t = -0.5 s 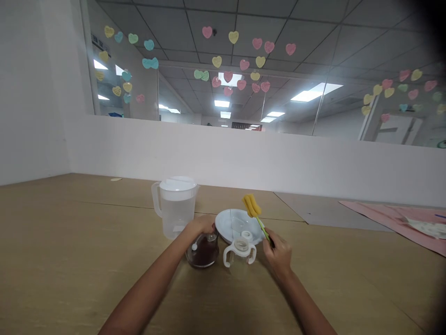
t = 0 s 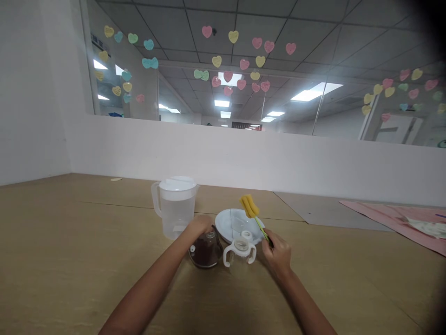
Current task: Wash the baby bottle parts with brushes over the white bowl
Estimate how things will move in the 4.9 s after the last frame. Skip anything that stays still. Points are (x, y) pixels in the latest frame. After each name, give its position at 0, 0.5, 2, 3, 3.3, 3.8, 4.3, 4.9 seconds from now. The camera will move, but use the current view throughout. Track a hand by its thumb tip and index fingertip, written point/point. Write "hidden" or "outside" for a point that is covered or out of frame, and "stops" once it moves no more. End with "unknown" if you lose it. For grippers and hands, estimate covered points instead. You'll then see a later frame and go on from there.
left hand: (215, 231)/(211, 233) (218, 224)/(220, 227) (243, 236)/(244, 230) (245, 236)/(245, 222) (245, 237)/(245, 227) (244, 239)/(243, 233) (239, 236)/(242, 226) (235, 229)/(238, 227)

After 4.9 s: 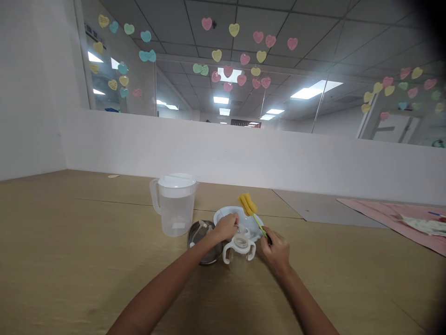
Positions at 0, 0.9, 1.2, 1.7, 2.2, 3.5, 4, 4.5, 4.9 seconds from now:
white screw collar ring: (245, 232) (245, 232) (245, 232) (245, 232) (245, 232) hidden (241, 226) (242, 230) (235, 227)
left hand: (235, 226)/(238, 224) (240, 233)/(243, 229) (241, 238)/(244, 232) stops

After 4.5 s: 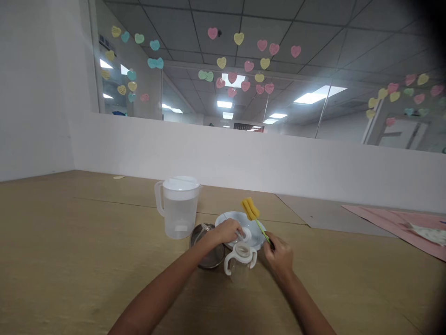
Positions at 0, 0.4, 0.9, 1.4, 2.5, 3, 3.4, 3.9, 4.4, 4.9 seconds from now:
clear dome bottle cap: hidden (231, 211) (230, 203) (231, 196) (254, 211) (219, 199) (213, 218) (206, 240) (205, 242) (205, 245)
left hand: (234, 235)/(244, 235) (234, 207)/(239, 209) (234, 199)/(235, 198) (236, 195)/(235, 189) (259, 217)/(263, 207) (225, 204)/(230, 194) (208, 227)/(213, 226) (209, 245)/(212, 237) unknown

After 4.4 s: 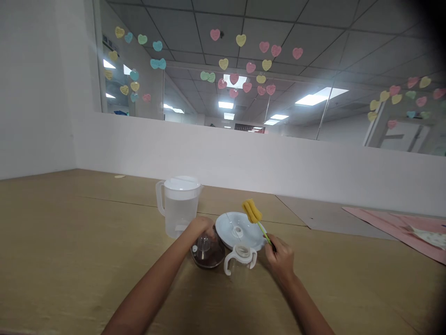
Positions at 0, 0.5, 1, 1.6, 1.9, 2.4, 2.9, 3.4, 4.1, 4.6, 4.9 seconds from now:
yellow sponge brush with green handle: (259, 222) (258, 222) (258, 222) (260, 222) (260, 222) (259, 222) (258, 222) (259, 222) (258, 230) (263, 228) (264, 230)
white screw collar ring: (237, 231) (237, 231) (237, 231) hidden hidden hidden hidden (236, 202) (246, 211) (255, 212) (256, 215)

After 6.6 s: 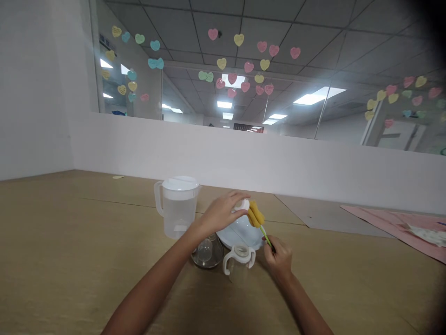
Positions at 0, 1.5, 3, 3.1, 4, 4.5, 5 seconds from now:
white screw collar ring: (242, 205) hidden (206, 231) (205, 229) (209, 234) stops
left hand: (247, 211)/(252, 198) (213, 237)/(213, 229) (211, 231)/(204, 233) (211, 228)/(204, 231) (215, 234)/(212, 231) (214, 232)/(211, 231) unknown

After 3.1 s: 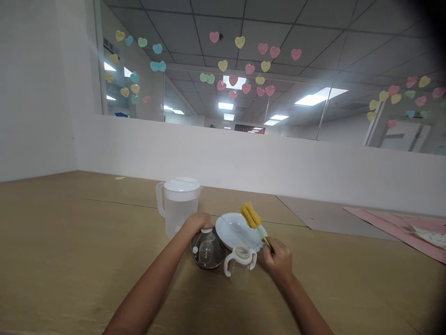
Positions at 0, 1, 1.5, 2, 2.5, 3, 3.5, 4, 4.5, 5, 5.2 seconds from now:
yellow sponge brush with green handle: (259, 227) (258, 227) (258, 226) (260, 224) (265, 222) (264, 223) (271, 217) (257, 226) (254, 227) (250, 231) (251, 231)
clear baby bottle with white handles: (240, 263) (240, 263) (240, 263) (240, 263) (240, 263) (247, 268) (259, 223) (228, 208) (225, 207) (230, 216) (232, 217)
right hand: (269, 245)/(263, 242) (269, 245)/(263, 242) (268, 245)/(263, 242) (269, 244)/(264, 242) (271, 242)/(266, 241) (271, 243)/(266, 240) (273, 239)/(268, 235) (271, 243)/(263, 234) (271, 241)/(264, 234) (264, 243)/(259, 234) (265, 243)/(260, 233)

